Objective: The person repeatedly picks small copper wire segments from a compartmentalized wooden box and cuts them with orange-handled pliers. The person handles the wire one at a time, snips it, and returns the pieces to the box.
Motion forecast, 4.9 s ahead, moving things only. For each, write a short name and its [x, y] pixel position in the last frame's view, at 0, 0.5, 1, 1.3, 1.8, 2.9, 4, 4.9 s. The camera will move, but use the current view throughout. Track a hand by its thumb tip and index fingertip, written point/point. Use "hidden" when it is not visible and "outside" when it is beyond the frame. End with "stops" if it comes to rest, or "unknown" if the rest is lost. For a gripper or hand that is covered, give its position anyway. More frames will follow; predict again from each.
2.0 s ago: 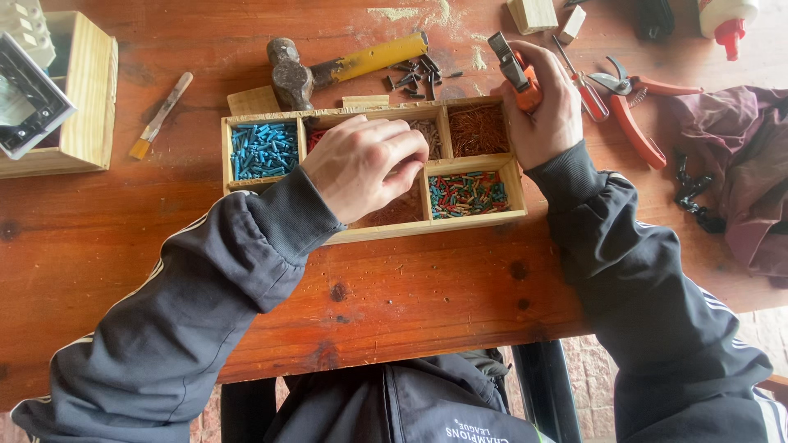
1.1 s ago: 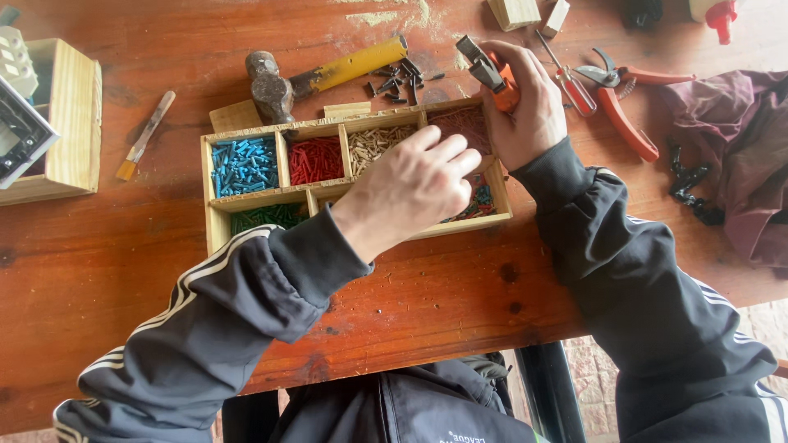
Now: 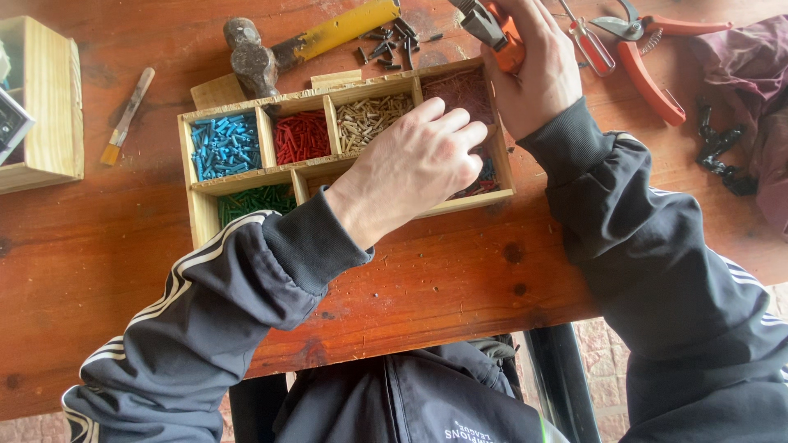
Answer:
short green wire segment: hidden hidden [298, 125] [276, 111] [224, 76] [253, 87] [270, 106] [273, 110]
left hand: [460, 152]/[444, 181] [387, 144]/[391, 145] [290, 126]/[295, 123] [277, 111]/[276, 97] [217, 81]/[238, 69] [262, 95]/[253, 86] [276, 106]/[260, 109] [275, 107]/[263, 114]
right hand: [493, 49]/[489, 12] [486, 41]/outside [489, 32]/[481, 2] [494, 36]/[485, 9] stops

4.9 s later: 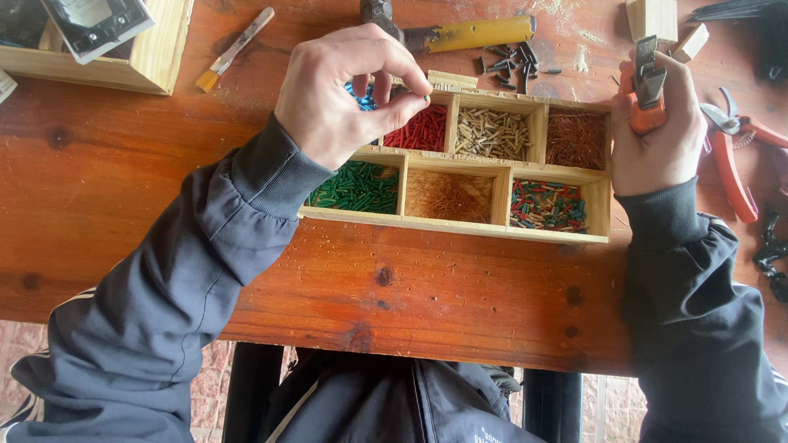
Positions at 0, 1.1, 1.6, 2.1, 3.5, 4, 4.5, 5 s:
short green wire segment: [427, 97] [426, 99] [428, 102] [429, 102] [428, 107] [430, 114] hidden hidden
left hand: [426, 94]/[421, 98] [419, 98]/[419, 98] [419, 98]/[421, 100] [420, 101]/[421, 100] [422, 106]/[419, 105] [421, 115]/[429, 117] [407, 157]/[375, 163] [433, 161]/[401, 171]

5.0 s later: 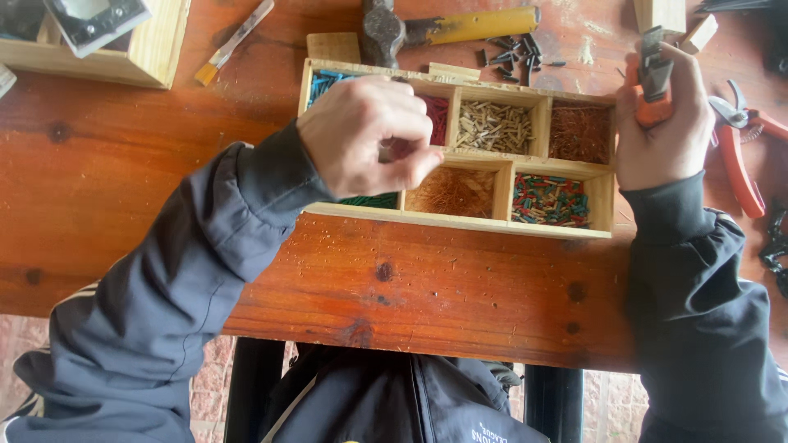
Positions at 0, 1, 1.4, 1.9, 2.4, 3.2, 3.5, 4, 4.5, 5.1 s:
orange-handled combination pliers: [654, 91] [634, 90] [631, 91] [630, 91] [646, 91] [552, 126] [522, 137] [516, 146] [515, 154] [520, 156]
short copper wire segment: hidden hidden hidden hidden hidden [469, 123] [463, 141] [465, 158] stops
left hand: [435, 154]/[404, 165] [524, 187]/[514, 210] [525, 177]/[516, 204] [545, 181]/[545, 195] [548, 197]/[552, 189] [464, 141]/[474, 114] [459, 161]/[471, 129] [459, 177]/[473, 149] [463, 183]/[473, 155] [462, 183]/[472, 157]
right hand: [634, 74]/[643, 54] [636, 111]/[640, 68] [634, 118]/[637, 62] [631, 121]/[638, 64] [640, 111]/[652, 64] [557, 82]/[561, 71] [496, 103]/[528, 87] [495, 113]/[510, 107] [501, 114]/[508, 117] [501, 120]/[512, 126]

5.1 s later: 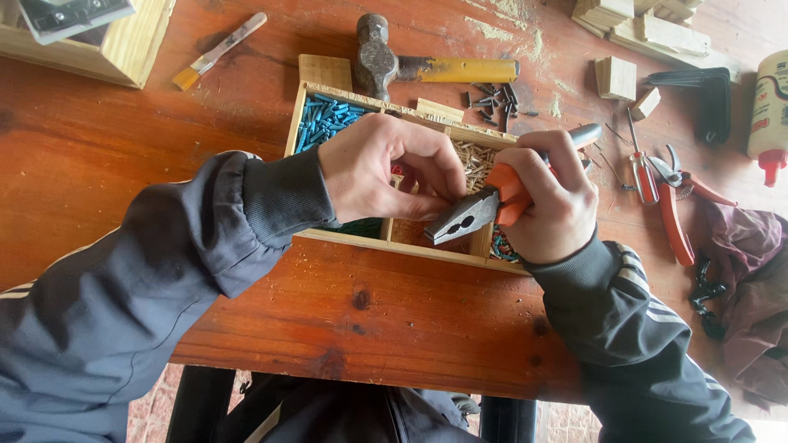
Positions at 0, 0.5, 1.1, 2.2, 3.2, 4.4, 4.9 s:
orange-handled combination pliers: [504, 198] [544, 175] [498, 198] [519, 196] [498, 198] stops
left hand: [455, 222]/[466, 198] [457, 213]/[465, 193] [454, 221]/[462, 199] [455, 220]/[462, 201] [449, 217]/[450, 198] stops
right hand: [489, 162]/[499, 170] [536, 140]/[541, 151] [492, 161]/[497, 166] [507, 154]/[511, 169] [488, 163]/[495, 165] [482, 164]/[496, 182] [491, 165]/[501, 171]

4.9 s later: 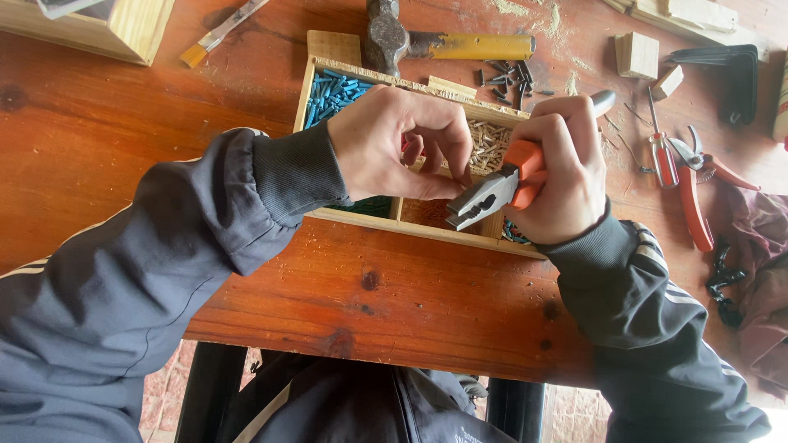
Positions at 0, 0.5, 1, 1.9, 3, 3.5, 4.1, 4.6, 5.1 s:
orange-handled combination pliers: [518, 178] [508, 178] [507, 182] [600, 166] [609, 147] [719, 105] [672, 99] [667, 102] [666, 105]
short copper wire segment: [465, 187] hidden hidden [469, 155] hidden hidden hidden hidden hidden
left hand: [462, 196]/[464, 173] [459, 196]/[461, 176] [449, 192]/[448, 185] [466, 154]/[471, 157] [407, 22]/[415, 34] [452, 61]/[469, 64] [525, 214]/[522, 233] [527, 193]/[511, 218] [537, 215]/[539, 221]
right hand: [507, 143]/[518, 148] [491, 153]/[509, 145] [518, 146]/[500, 155] [577, 125]/[591, 154] [575, 115]/[591, 140] [674, 72]/[713, 80] [649, 68]/[651, 86] [645, 69]/[649, 89] [645, 71]/[650, 94]

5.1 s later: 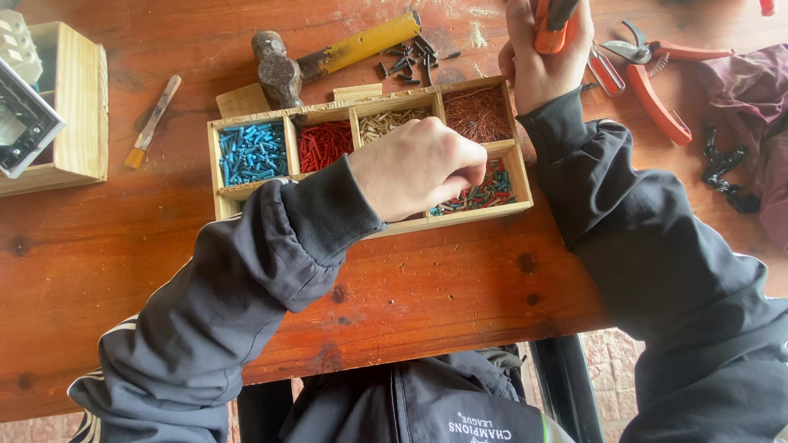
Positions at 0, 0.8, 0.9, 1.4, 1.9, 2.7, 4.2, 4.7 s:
orange-handled combination pliers: [554, 21] [552, 30] [516, 63] [417, 125] [420, 126] [425, 137] [421, 128] [423, 127]
short blue wire segment: hidden [414, 136] [387, 137] hidden hidden hidden hidden hidden
left hand: [470, 178]/[473, 184] [408, 128]/[415, 144] [379, 126]/[391, 145] [361, 136]/[372, 152] [364, 133]/[379, 151] [363, 150]/[382, 170] [371, 163]/[384, 143] [371, 157]/[386, 142]
right hand: outside/[535, 17] [528, 45]/[531, 7] [504, 53]/[509, 34] [422, 126]/[410, 92] [421, 124]/[416, 97] [406, 112]/[412, 121] [415, 123]/[406, 100] [418, 123]/[410, 101]

